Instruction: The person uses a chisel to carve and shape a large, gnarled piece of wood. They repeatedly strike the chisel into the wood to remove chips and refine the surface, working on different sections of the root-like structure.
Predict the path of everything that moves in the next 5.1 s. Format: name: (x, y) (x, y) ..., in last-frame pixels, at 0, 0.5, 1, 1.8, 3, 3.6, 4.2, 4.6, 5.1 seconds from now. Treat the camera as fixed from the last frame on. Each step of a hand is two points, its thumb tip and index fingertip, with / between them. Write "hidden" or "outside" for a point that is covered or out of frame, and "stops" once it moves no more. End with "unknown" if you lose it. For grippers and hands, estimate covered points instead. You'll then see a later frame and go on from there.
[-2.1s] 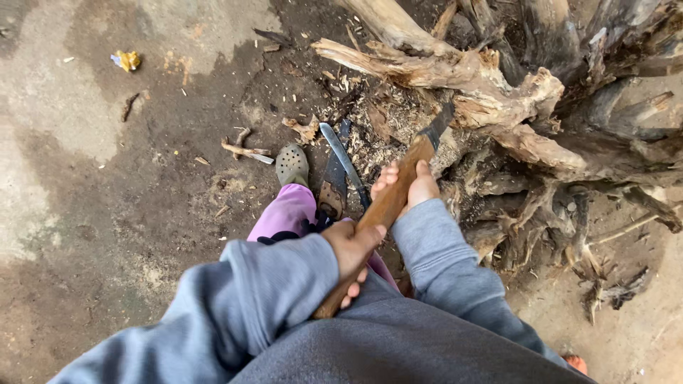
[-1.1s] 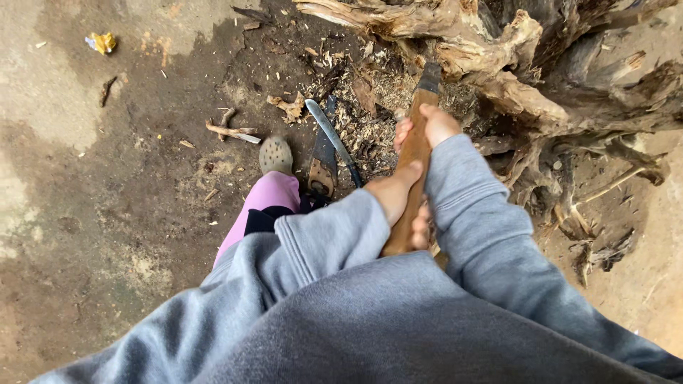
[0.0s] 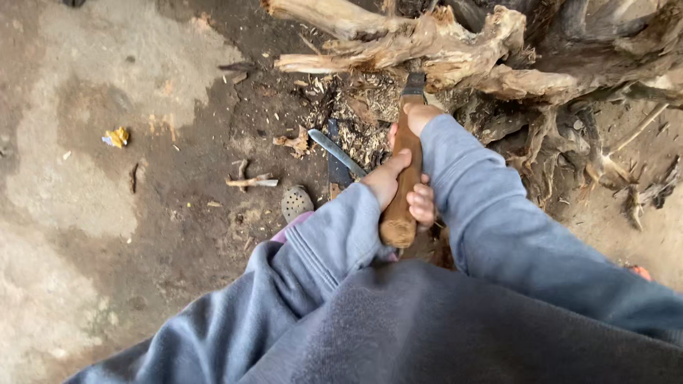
long wooden-handled chisel: (407, 149) (429, 139) (423, 184) (404, 178) (413, 168) (393, 189) (404, 185) (422, 187) (409, 210)
left hand: (407, 158)/(423, 185) (433, 166)/(455, 178) (423, 211)/(422, 227) (410, 208)/(407, 232) (443, 183)/(436, 206) (410, 217)/(399, 237) (423, 215)/(415, 233) (438, 212)/(434, 231) (410, 233)/(431, 270)
right hand: (407, 103)/(397, 118) (420, 95)/(409, 112) (427, 128)/(402, 142) (413, 136)/(398, 148) (410, 118)/(393, 130) (402, 145)/(390, 156) (408, 143)/(400, 155) (420, 145)/(405, 158) (396, 179)/(393, 174)

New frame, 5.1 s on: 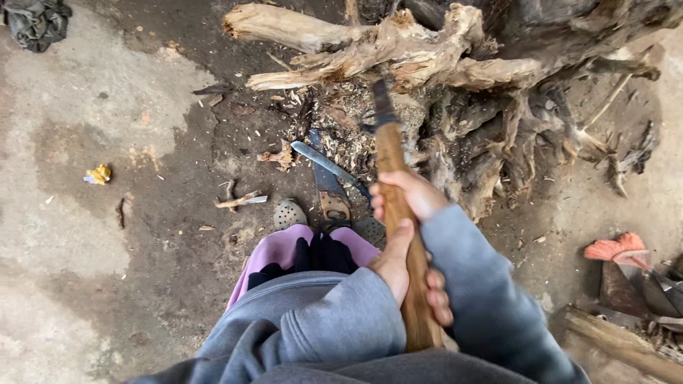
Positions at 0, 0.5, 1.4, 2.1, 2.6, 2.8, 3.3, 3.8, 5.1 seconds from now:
long wooden-handled chisel: (398, 203) (405, 136) (397, 154) (369, 154) (370, 148) (369, 146) (363, 143) (380, 146) (380, 151)
left hand: (402, 226)/(427, 260) (396, 177)/(428, 219) (383, 173)/(416, 216) (356, 174)/(374, 214) (355, 152)/(385, 195) (359, 147)/(388, 191) (349, 149)/(380, 186) (393, 157)/(407, 188) (387, 162)/(413, 199)
right hand: (381, 174)/(378, 170) (400, 124)/(419, 91) (377, 115)/(400, 84) (363, 114)/(387, 102) (364, 99)/(377, 98) (362, 103)/(380, 102) (356, 98)/(367, 102) (368, 102)/(381, 94) (362, 100)/(394, 72)

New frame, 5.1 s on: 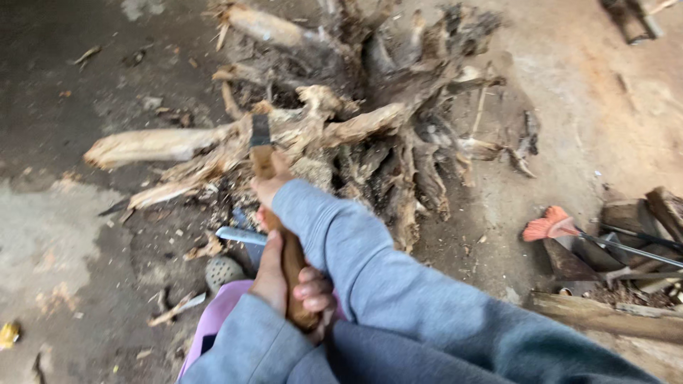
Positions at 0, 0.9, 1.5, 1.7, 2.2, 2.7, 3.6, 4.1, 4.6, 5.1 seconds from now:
long wooden-handled chisel: (274, 219) (304, 191) (315, 186) (301, 193) (337, 185) (337, 195) (317, 232) (334, 214) (356, 228) (323, 228)
left hand: (272, 230)/(304, 256) (315, 200)/(340, 226) (342, 196)/(354, 217) (310, 201)/(334, 221) (360, 200)/(374, 212) (384, 226)/(353, 243) (344, 250)/(353, 266) (373, 233)/(362, 244) (415, 259)/(417, 261) (370, 250)/(376, 258)
right hand: (250, 177)/(273, 144) (274, 151)/(281, 144) (290, 140)/(290, 165) (272, 156)/(278, 145) (307, 145)/(308, 157) (315, 155)/(312, 177) (288, 196)/(297, 177) (296, 181)/(300, 177) (318, 190)/(315, 191) (292, 199)/(296, 184)

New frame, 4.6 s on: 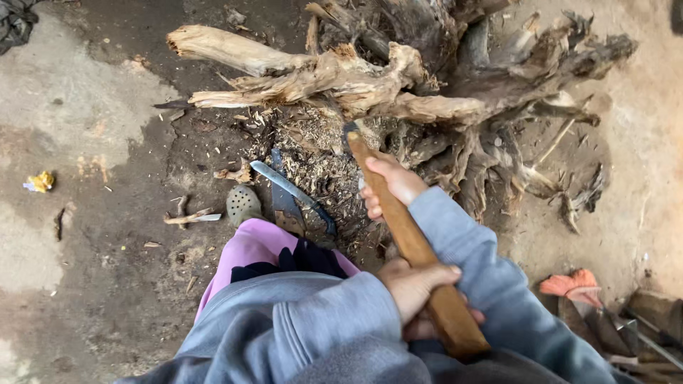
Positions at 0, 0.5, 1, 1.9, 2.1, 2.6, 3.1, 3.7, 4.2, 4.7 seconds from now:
long wooden-handled chisel: (397, 215) (361, 202) (363, 212) (402, 180) (401, 178) (379, 187) (358, 184) (364, 190) (338, 182) (345, 147)
left hand: (452, 270)/(450, 272) (404, 242)/(406, 252) (413, 255)/(408, 262) (410, 187)/(418, 213) (405, 185)/(418, 211) (384, 195)/(397, 221) (362, 194)/(356, 231) (362, 197)/(356, 240) (334, 203)/(333, 245) (339, 152)/(340, 179)
right hand: (371, 163)/(365, 164) (340, 163)/(348, 150) (337, 162)/(341, 154) (391, 130)/(407, 121) (389, 132)/(403, 120) (376, 136)/(396, 124) (370, 136)/(389, 131) (374, 142)/(394, 141) (350, 135)/(374, 128) (352, 104)/(346, 115)

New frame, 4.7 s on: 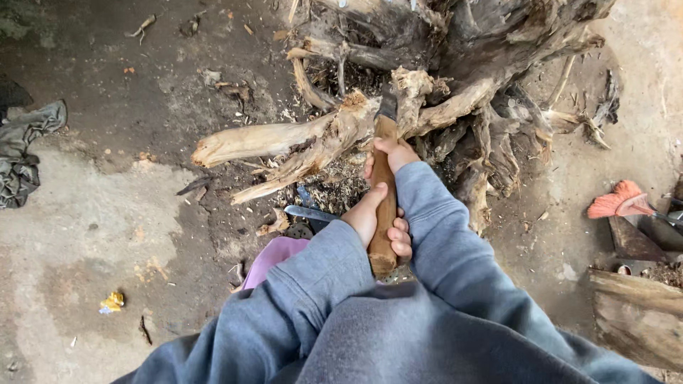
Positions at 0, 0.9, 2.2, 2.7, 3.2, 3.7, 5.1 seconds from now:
long wooden-handled chisel: (384, 178) (368, 193) (359, 318) (293, 289) (196, 285) (239, 233) (196, 81)
left hand: (383, 189)/(395, 215) (370, 211)/(378, 238) (378, 359)/(374, 369) (296, 352)/(286, 346) (163, 357)/(173, 341) (198, 307)/(185, 278) (105, 83)/(125, 84)
right hand: (372, 132)/(369, 143) (364, 153)/(373, 151) (351, 259)/(344, 278) (289, 237)/(292, 250) (214, 234)/(218, 246) (274, 190)/(251, 208) (251, 100)/(220, 88)

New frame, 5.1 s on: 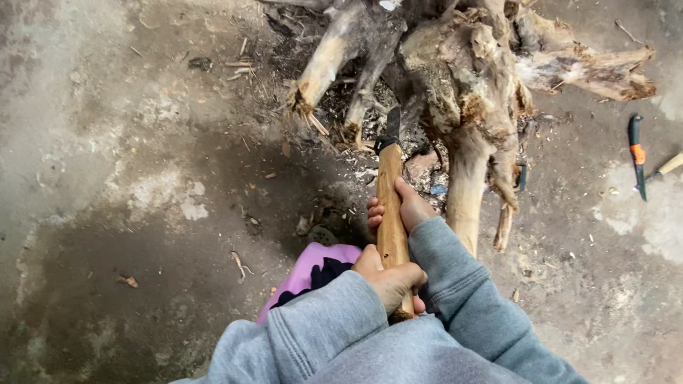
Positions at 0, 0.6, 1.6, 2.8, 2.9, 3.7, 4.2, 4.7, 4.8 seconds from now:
long wooden-handled chisel: (391, 211) (379, 179) (379, 119) (376, 140) (374, 126) (380, 127) (379, 122) (389, 123) (401, 125)
left hand: (421, 274)/(401, 264) (403, 217)/(383, 216) (401, 153)/(386, 157) unknown
right hand: (396, 177)/(380, 198) (383, 150)/(371, 168) (381, 94)/(362, 102) (389, 116)/(377, 111) (387, 98)/(379, 94) (391, 103)/(384, 100) (388, 103)/(381, 99) (400, 126)/(390, 127) (413, 138)/(401, 137)

